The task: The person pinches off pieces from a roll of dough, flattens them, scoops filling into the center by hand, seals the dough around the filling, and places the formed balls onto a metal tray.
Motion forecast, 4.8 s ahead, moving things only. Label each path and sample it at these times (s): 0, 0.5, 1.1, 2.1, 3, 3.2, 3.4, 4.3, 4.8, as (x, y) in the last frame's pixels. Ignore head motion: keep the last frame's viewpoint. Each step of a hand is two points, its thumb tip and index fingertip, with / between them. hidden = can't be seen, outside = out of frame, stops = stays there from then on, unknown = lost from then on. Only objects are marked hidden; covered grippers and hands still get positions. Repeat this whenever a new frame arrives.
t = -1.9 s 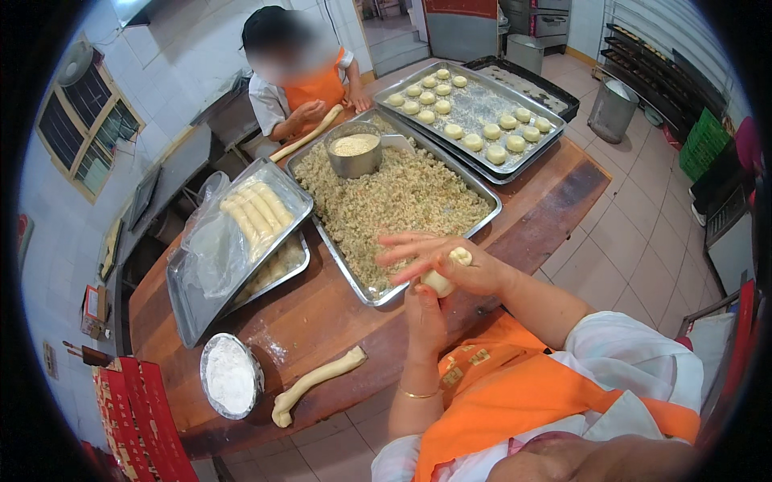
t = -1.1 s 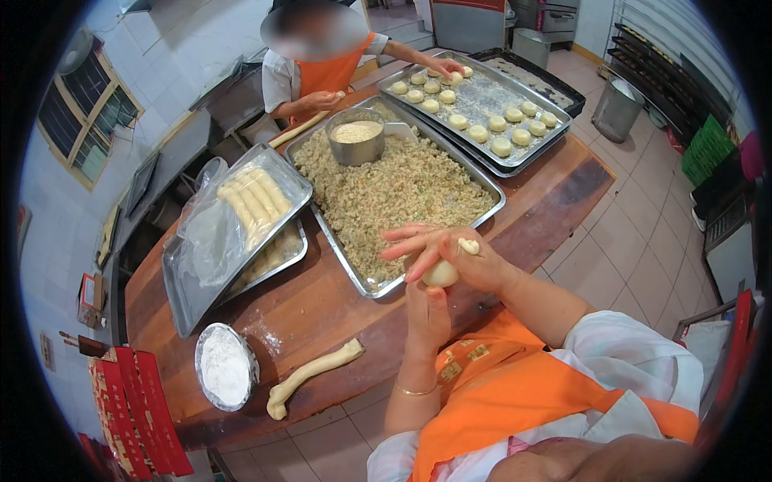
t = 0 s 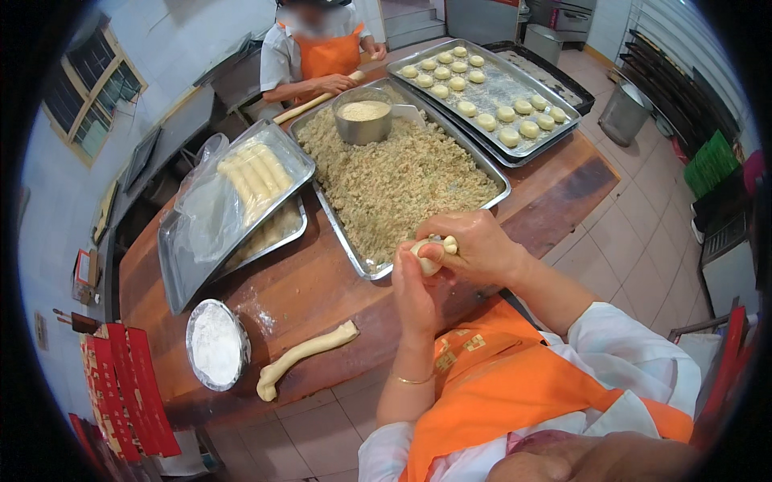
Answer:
filled dough ball: (426, 255) (420, 260) (412, 270) (427, 281) (338, 304) (336, 305) (333, 310) (333, 301) (339, 298)
small dough scrap: (450, 245) (437, 235) (431, 265) hidden (427, 285) stops
left hand: (396, 251)/(426, 244) (382, 253)/(409, 236) (385, 262)/(405, 250) (445, 290)/(431, 260) (326, 282)/(323, 274) (319, 261)/(305, 256) (325, 265)/(304, 254) (350, 299)/(322, 280) (350, 295)/(324, 278)
right hand: (419, 253)/(420, 238) (435, 250)/(434, 238) (434, 276)/(431, 267) (443, 282)/(438, 272) (457, 286)/(445, 269) (465, 283)/(454, 268) (467, 278)/(459, 267) (493, 271)/(487, 263) (452, 284)/(445, 280)

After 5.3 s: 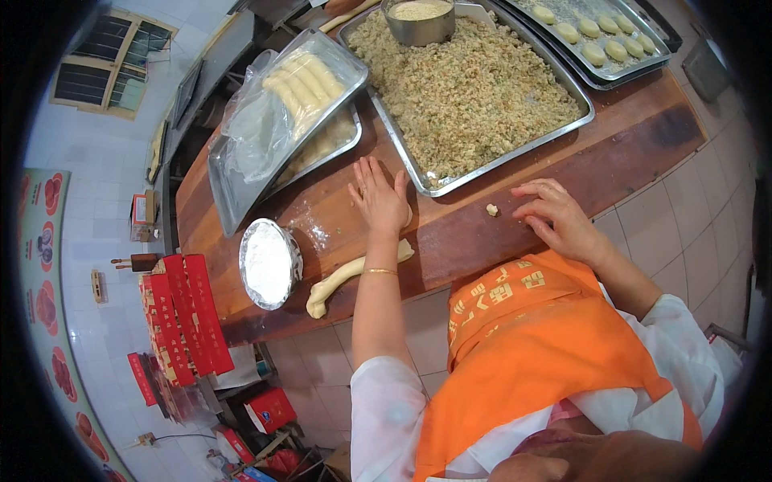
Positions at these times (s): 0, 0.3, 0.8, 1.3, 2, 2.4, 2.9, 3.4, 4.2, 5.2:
filled dough ball: (402, 214) (400, 213) (430, 219) (540, 70) (561, 12) stops
long dough roll: (353, 268) (353, 268) (353, 268) (353, 268) (353, 268) (353, 268) (360, 267) (366, 273) (446, 270) (439, 258)
left hand: (397, 174)/(369, 161) (407, 206)/(386, 186) (384, 212)/(419, 190) (439, 152)/(452, 137) (431, 185)/(427, 173) (418, 201)/(418, 190) (335, 299)/(317, 282) (330, 295)/(321, 283) (435, 289)/(418, 261) (374, 300)/(365, 281)
right hand: (532, 222)/(524, 217) (536, 221)/(529, 215) (484, 228)/(467, 192) (537, 92)/(532, 56) (564, 20)/(556, 1) (560, 2)/outside (412, 258)/(403, 244) (437, 249)/(421, 238) (460, 297)/(429, 262) (411, 281)/(405, 267)

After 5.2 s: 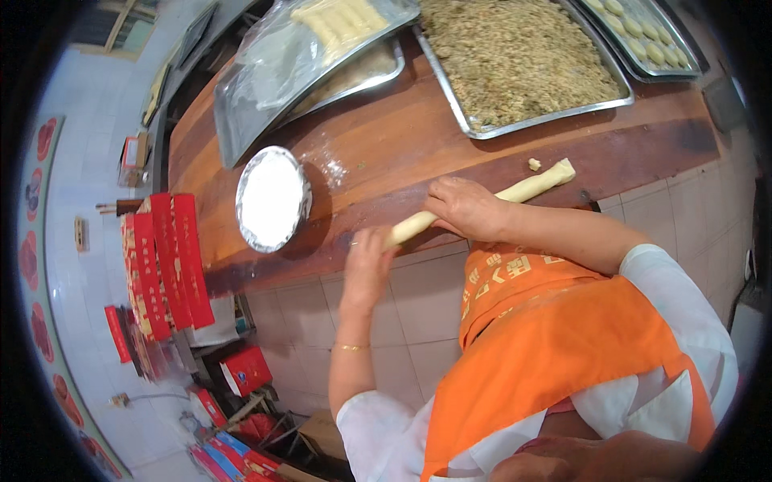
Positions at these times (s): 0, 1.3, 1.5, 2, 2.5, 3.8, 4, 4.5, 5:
long dough roll: (476, 206) (444, 212) (437, 213) (428, 213) (421, 215) stops
dough piece for a filled bun: hidden hidden hidden (579, 148) (589, 163) (600, 177) (601, 179) (564, 161) (543, 168)
small dough scrap: (534, 164) (534, 164) (534, 164) (534, 164) (590, 156) hidden hidden hidden hidden
left hand: (391, 248)/(386, 224) (527, 194)/(532, 184) (526, 192)/(528, 185) (533, 182)/(525, 159) (579, 165)/(582, 157) (631, 175)/(643, 148) (609, 160)/(620, 142) (557, 150)/(565, 141) (530, 155)/(547, 144)
right hand: (437, 230)/(434, 213) (544, 199)/(546, 189) (546, 195)/(548, 193) (591, 167)/(585, 140) (593, 177)/(597, 163) (657, 198)/(659, 186) (651, 179)/(651, 170) (580, 95)/(572, 47) (567, 84)/(575, 72)

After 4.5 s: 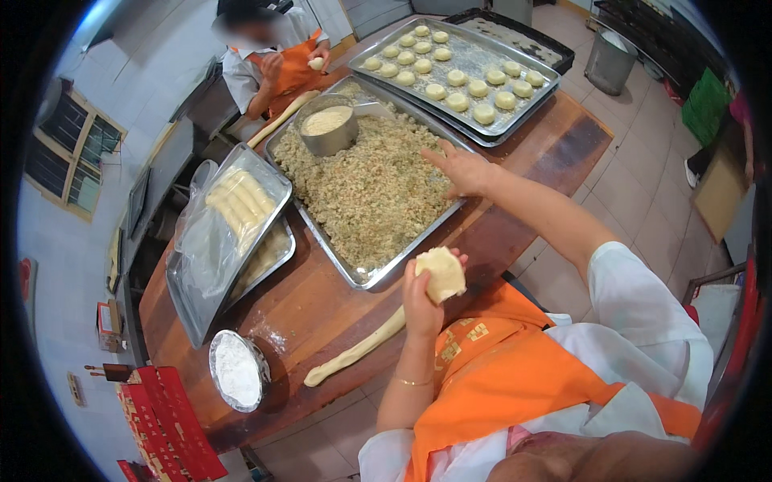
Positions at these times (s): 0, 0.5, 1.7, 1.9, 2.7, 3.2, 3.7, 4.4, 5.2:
dough piece for a filled bun: (440, 274) (426, 287) (419, 293) (418, 294) (417, 294) (417, 296) (409, 282) (410, 192) (398, 183)
left hand: (429, 269)/(437, 255) (410, 283)/(424, 265) (405, 288)/(417, 270) (405, 289)/(416, 271) (404, 291)/(415, 273) (403, 291)/(415, 273) (392, 278)/(402, 261) (390, 183)/(399, 177) (396, 180)/(402, 173)
right hand: (450, 193)/(427, 152) (440, 184)/(444, 168) (410, 150)/(409, 164) (410, 148)/(417, 169) (420, 136)/(426, 159) (415, 154)/(413, 153) (434, 123)/(423, 138) (409, 173)/(399, 155) (413, 190)/(408, 176)

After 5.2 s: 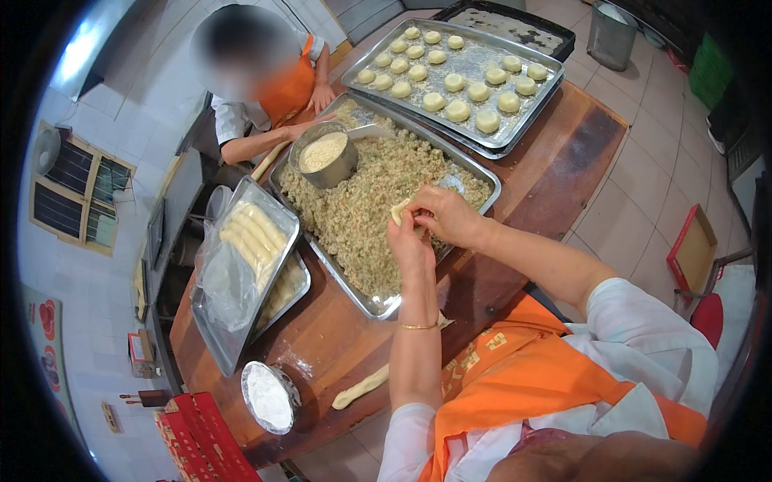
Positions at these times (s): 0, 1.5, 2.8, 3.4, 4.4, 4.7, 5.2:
dough piece for a filled bun: (402, 212) hidden (401, 257) (398, 280) (416, 301) (427, 309) (429, 320)
left hand: (399, 208)/(405, 199) (369, 192)/(388, 202) (373, 244)/(387, 242) (368, 264)/(380, 248) (391, 308)/(412, 281) (394, 309)/(417, 280) (403, 314)/(417, 275)
right hand: (417, 219)/(409, 206) (391, 206)/(384, 193) (407, 259)/(383, 233) (404, 301)/(371, 265) (396, 319)/(376, 299) (400, 331)/(385, 316) (413, 332)/(392, 322)

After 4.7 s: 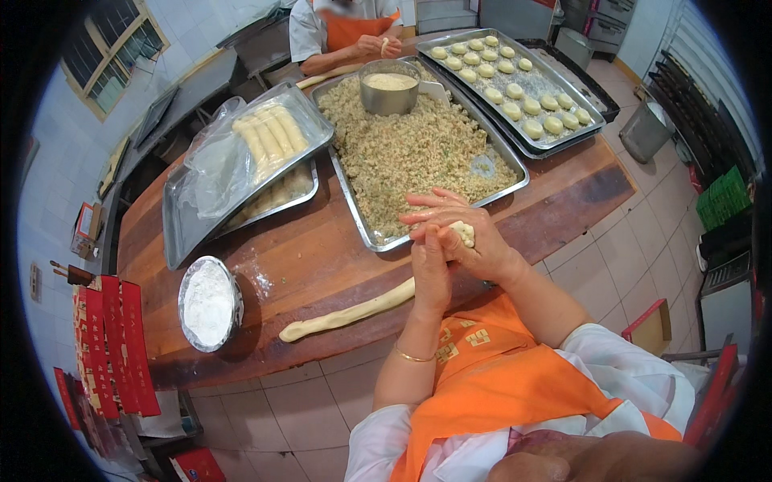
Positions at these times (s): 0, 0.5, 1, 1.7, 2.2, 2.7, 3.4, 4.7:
dough piece for a filled bun: (457, 236) (458, 246) (465, 241) (470, 251) (470, 249) (455, 247) (439, 244) (438, 256)
left hand: (423, 226)/(447, 214) (434, 231)/(447, 211) (459, 239)/(456, 209) (462, 253)/(462, 218) (479, 259)/(467, 216) (465, 247)/(453, 228) (415, 240)/(435, 227) (450, 259)/(450, 240)
right hand: (434, 241)/(414, 227) (456, 237)/(423, 232) (473, 230)/(435, 239) (489, 227)/(433, 241) (488, 221)/(441, 248) (461, 228)/(444, 228) (467, 239)/(464, 228) (462, 262)/(461, 250)

